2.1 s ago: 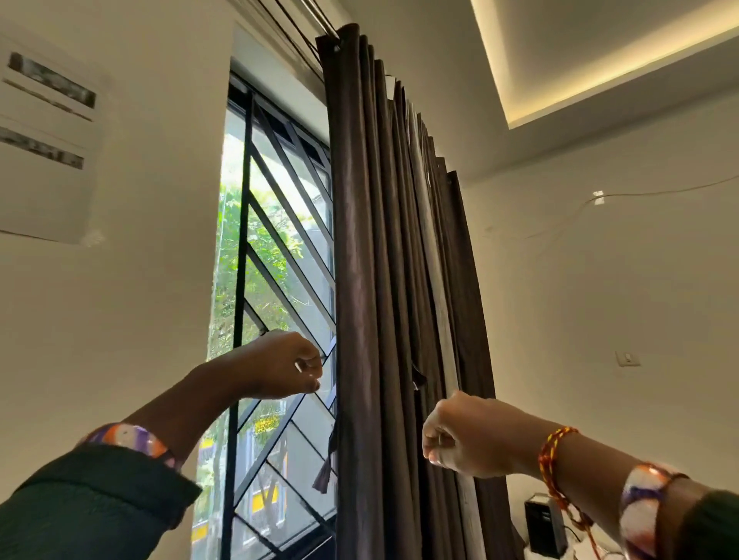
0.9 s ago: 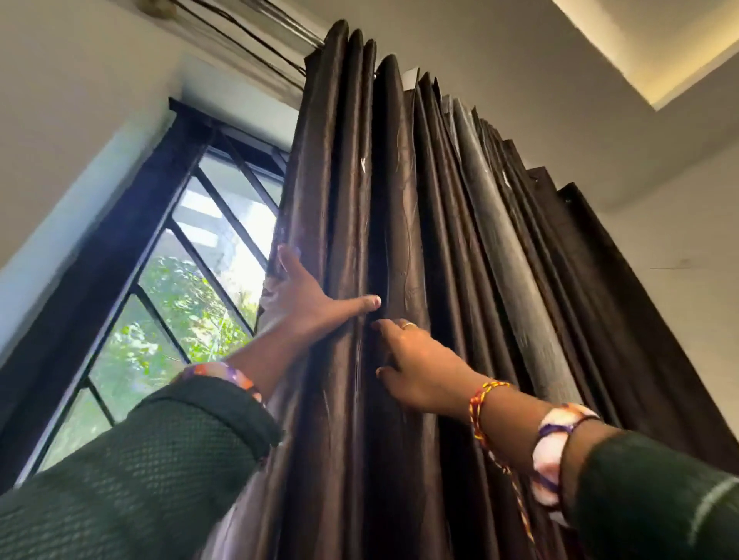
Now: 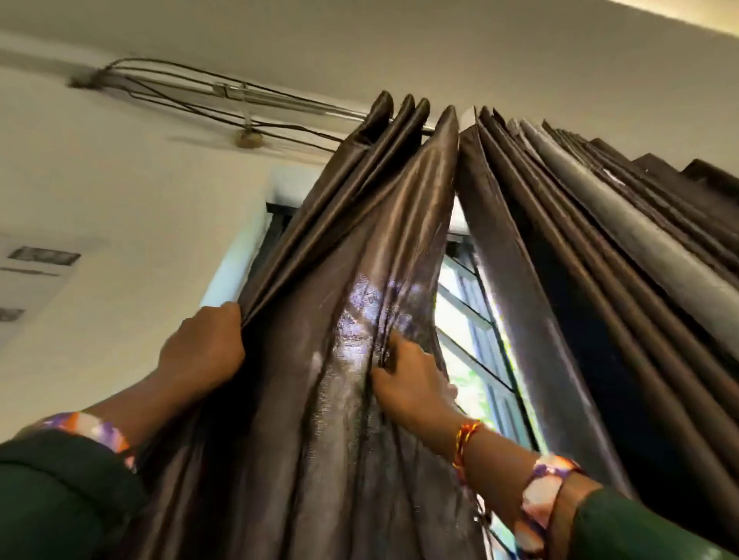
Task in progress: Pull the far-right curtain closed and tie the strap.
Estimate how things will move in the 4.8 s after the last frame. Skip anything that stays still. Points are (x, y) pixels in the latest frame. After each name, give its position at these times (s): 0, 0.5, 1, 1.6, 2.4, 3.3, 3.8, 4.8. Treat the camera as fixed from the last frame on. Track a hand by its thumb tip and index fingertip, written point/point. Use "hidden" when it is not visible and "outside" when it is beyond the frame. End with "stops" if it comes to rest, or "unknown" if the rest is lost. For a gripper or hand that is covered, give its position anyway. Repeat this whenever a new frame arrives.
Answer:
dark brown curtain panel: (329, 346) (169, 318) (68, 312) (156, 346) outside hidden hidden hidden
left hand: (227, 328)/(229, 326) (74, 294)/(81, 288) outside (63, 315)/(39, 321) unknown
right hand: (369, 367)/(373, 346) (130, 330)/(149, 303) (8, 325)/(47, 289) (123, 358)/(158, 337) unknown

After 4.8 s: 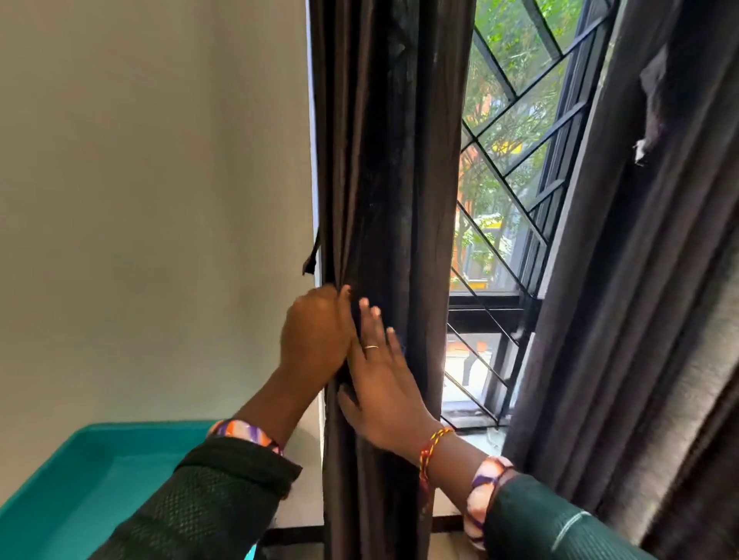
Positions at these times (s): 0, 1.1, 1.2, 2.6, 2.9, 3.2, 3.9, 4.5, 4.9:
dark brown curtain panel: (387, 254) (335, 256) (333, 257) (340, 248) (348, 231) (352, 224) (331, 213) (357, 202) (355, 206)
left hand: (347, 282)/(337, 307) (314, 282)/(323, 307) (314, 285)/(320, 313) (359, 345)/(349, 307) (305, 255)/(293, 223) (296, 237)/(282, 203) (338, 198)/(319, 203) (330, 216)/(343, 206) (316, 207)/(308, 205)
right hand: (339, 373)/(345, 302) (316, 379)/(316, 355) (309, 378)/(310, 364) (324, 260)/(332, 281) (364, 259)/(363, 285) (365, 259)/(366, 287) (299, 279)/(306, 289) (384, 211)/(393, 245) (417, 199)/(411, 207)

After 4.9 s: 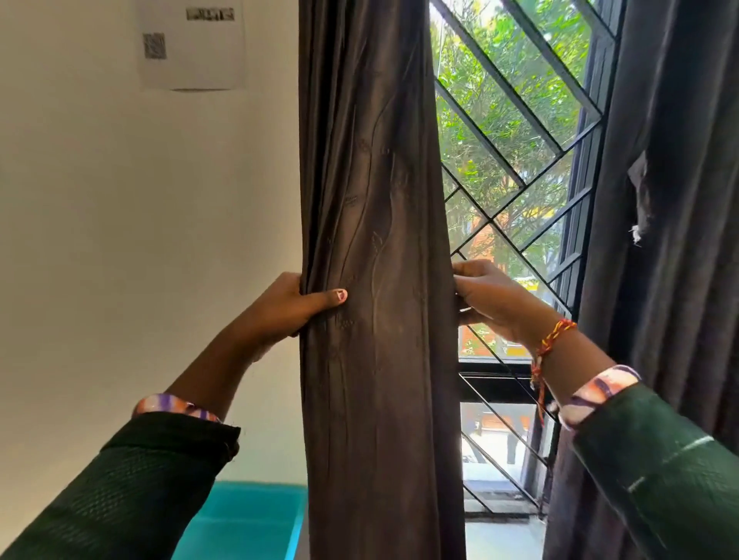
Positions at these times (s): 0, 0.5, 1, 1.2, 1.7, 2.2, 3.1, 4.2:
dark brown curtain panel: (379, 289) (386, 278) (378, 274) (375, 269) (372, 265) (370, 265) (362, 269) (366, 256)
left hand: (348, 290)/(342, 287) (364, 284)/(324, 261) (369, 300)/(374, 281) (363, 276)/(367, 269) (383, 263)/(372, 248) (371, 267)/(369, 243) (342, 260)/(360, 262) (309, 245)/(325, 240)
right hand: (430, 283)/(424, 291) (431, 262)/(431, 251) (388, 259)/(370, 260) (377, 246)/(369, 253) (384, 253)/(365, 235) (384, 227)/(378, 246) (360, 263)/(359, 275) (431, 257)/(423, 240)

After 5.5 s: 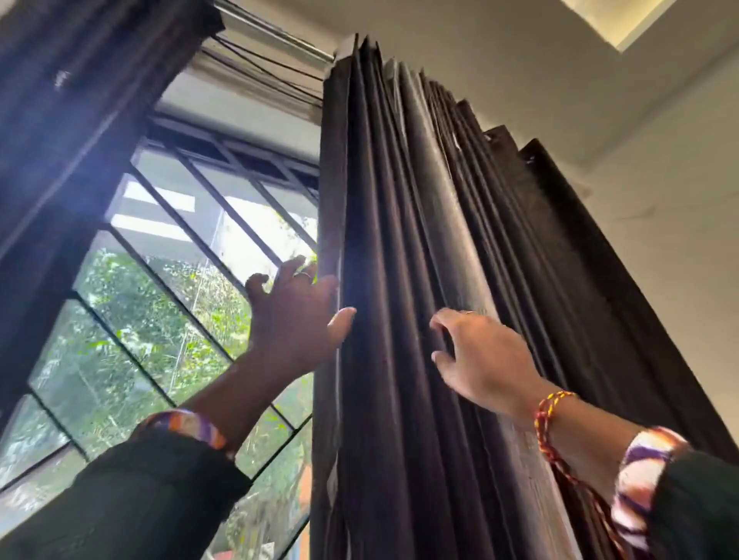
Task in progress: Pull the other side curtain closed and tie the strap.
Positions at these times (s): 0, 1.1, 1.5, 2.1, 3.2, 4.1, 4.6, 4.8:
dark brown curtain panel: (387, 323) (345, 314) (214, 265) (46, 233) (379, 300) (317, 366) (266, 512) outside
left hand: (350, 304)/(334, 283) (318, 285)/(309, 277) (191, 198)/(181, 181) (45, 194)/(31, 187) (337, 248)/(328, 246) (273, 316)/(255, 272) outside outside
right hand: (430, 341)/(427, 312) (378, 328)/(380, 308) (249, 266)/(267, 233) (101, 182)/(131, 178) (383, 254)/(386, 255) (298, 313)/(335, 262) outside/(262, 544) outside

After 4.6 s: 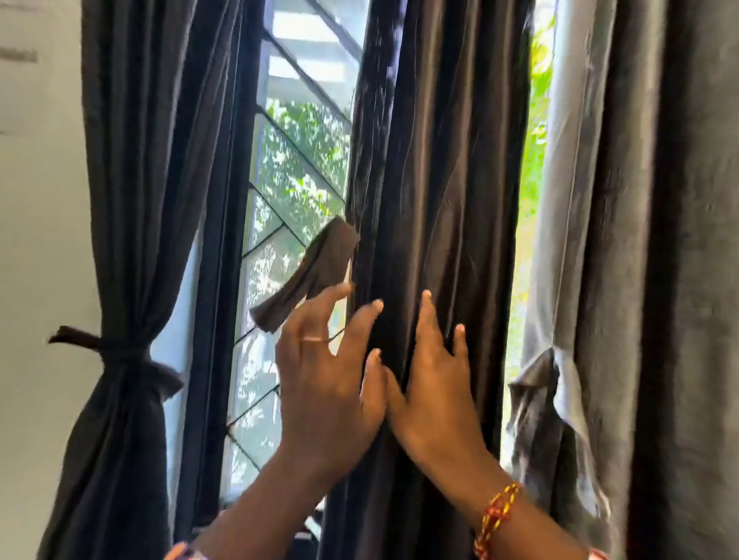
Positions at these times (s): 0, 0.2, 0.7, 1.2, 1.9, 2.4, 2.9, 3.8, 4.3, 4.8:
dark brown curtain panel: (427, 266) (428, 331) (426, 411) (463, 479) (408, 519) (406, 535) outside outside outside outside
left hand: (372, 346)/(369, 295) (342, 444)/(354, 400) (398, 504)/(377, 485) (397, 522)/(389, 545) outside outside outside outside outside outside
right hand: (376, 366)/(424, 292) (363, 473)/(395, 386) outside/(393, 489) outside/(484, 502) outside outside outside outside outside outside

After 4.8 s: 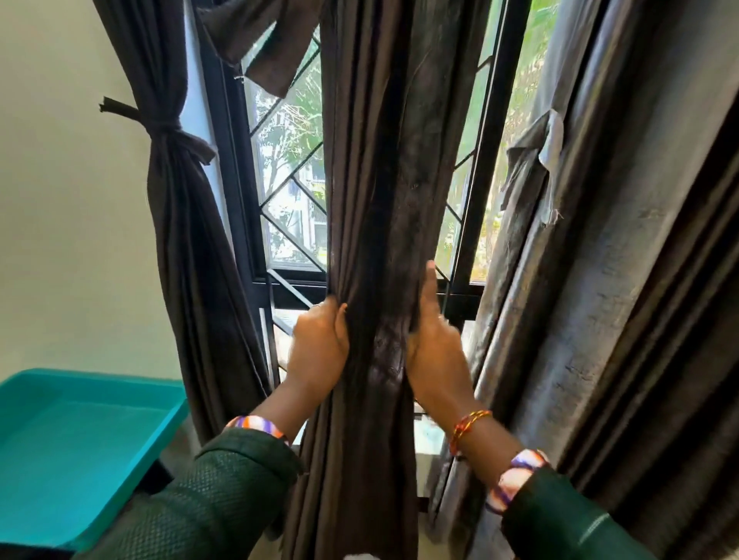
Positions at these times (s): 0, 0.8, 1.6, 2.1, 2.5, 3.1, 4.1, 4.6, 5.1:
dark brown curtain panel: (381, 242) (397, 245) (386, 227) (408, 162) (446, 76) outside outside outside (395, 18)
left hand: (340, 304)/(338, 315) (391, 319)/(386, 327) (370, 325)/(370, 314) (409, 328)/(382, 314) (406, 82)/(387, 58) outside outside outside (364, 51)/(375, 20)
right hand: (414, 332)/(433, 264) (365, 406)/(384, 341) (343, 195)/(403, 149) (425, 86)/(447, 0) (468, 85)/(473, 4) (455, 74)/outside outside outside outside

